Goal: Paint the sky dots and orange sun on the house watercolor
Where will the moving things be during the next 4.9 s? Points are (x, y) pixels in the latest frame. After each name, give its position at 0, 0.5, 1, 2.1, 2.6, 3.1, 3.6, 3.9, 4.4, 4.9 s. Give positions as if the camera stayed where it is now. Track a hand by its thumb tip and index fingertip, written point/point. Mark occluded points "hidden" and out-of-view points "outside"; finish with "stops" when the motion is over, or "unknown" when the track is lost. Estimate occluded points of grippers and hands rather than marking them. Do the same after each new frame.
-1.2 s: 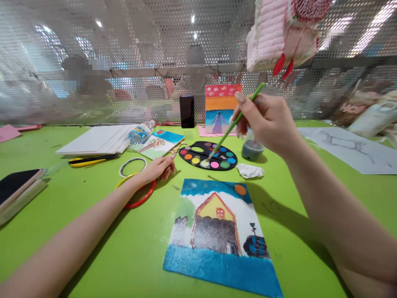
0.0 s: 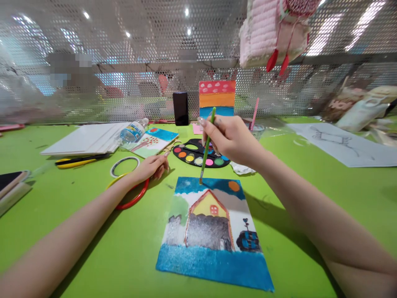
green paintbrush: (208, 144) (208, 144) (209, 142) (201, 145) (207, 139) (201, 147) (200, 150) (199, 151) (197, 149) (193, 153)
right hand: (200, 123)/(210, 142) (197, 124)/(208, 143) (197, 120)/(211, 141) (189, 128)/(205, 146) (198, 115)/(209, 139) (188, 129)/(204, 150) (187, 132)/(202, 151) (187, 134)/(202, 152) (188, 129)/(200, 151) (182, 137)/(196, 156)

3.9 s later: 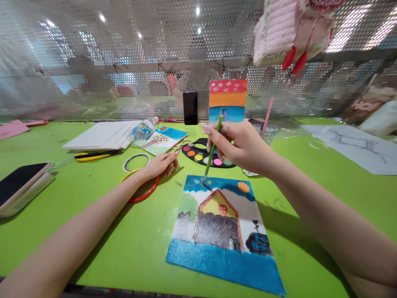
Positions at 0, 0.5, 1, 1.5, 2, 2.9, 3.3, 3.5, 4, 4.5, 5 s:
green paintbrush: (213, 149) (211, 147) (206, 151) (206, 151) (207, 147) (201, 154) (200, 153) (198, 154) (197, 155) (196, 155) (222, 125)
right hand: (201, 132)/(214, 151) (203, 126)/(213, 149) (197, 135)/(208, 154) (197, 136)/(208, 155) (201, 131)/(209, 152) (194, 139)/(209, 156) (188, 155)/(197, 162) (186, 162)/(190, 165) (184, 164)/(189, 169) (184, 165)/(187, 169) (198, 137)/(205, 144)

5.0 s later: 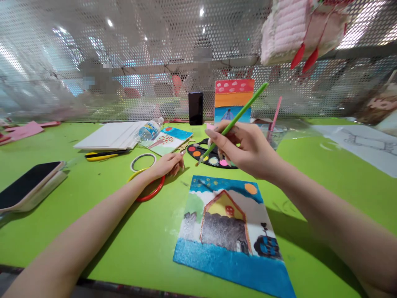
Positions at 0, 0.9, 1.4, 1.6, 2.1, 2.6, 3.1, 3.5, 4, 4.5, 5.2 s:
green paintbrush: (231, 125) (206, 153) (205, 154) (202, 156) (204, 155) (208, 148) (212, 143) (211, 145) (211, 146) (277, 111) (247, 141)
right hand: (206, 137)/(213, 144) (192, 160)/(200, 167) (192, 161)/(201, 169) (192, 162)/(200, 169) (192, 160)/(200, 167) (193, 157)/(201, 164) (200, 150)/(208, 157) (199, 152)/(208, 159) (199, 152)/(206, 158) (253, 112)/(257, 136) (232, 147)/(236, 161)

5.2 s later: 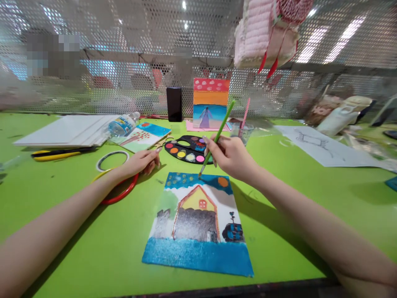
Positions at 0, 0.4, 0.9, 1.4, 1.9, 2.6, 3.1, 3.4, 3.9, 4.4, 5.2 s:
green paintbrush: (217, 138) (220, 139) (228, 131) (215, 141) (224, 133) (216, 143) (213, 146) (214, 145) (218, 143) (216, 143) (210, 150)
right hand: (203, 144)/(208, 157) (206, 143)/(211, 157) (213, 131)/(217, 148) (202, 146)/(205, 158) (209, 136)/(212, 152) (200, 146)/(211, 159) (197, 148)/(210, 165) (199, 149)/(204, 162) (201, 147)/(205, 158) (200, 147)/(207, 161) (195, 152)/(200, 165)

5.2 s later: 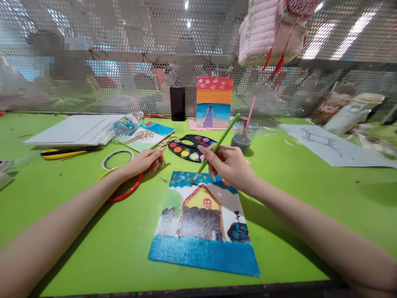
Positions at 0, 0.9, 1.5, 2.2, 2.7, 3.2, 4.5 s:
green paintbrush: (215, 149) (218, 147) (210, 156) (229, 134) (221, 140) (224, 138) (225, 139)
right hand: (200, 150)/(204, 164) (203, 149)/(204, 158) (195, 162)/(197, 170) (216, 136)/(226, 155) (211, 142)/(216, 156) (210, 144)/(216, 157) (211, 141)/(222, 157)

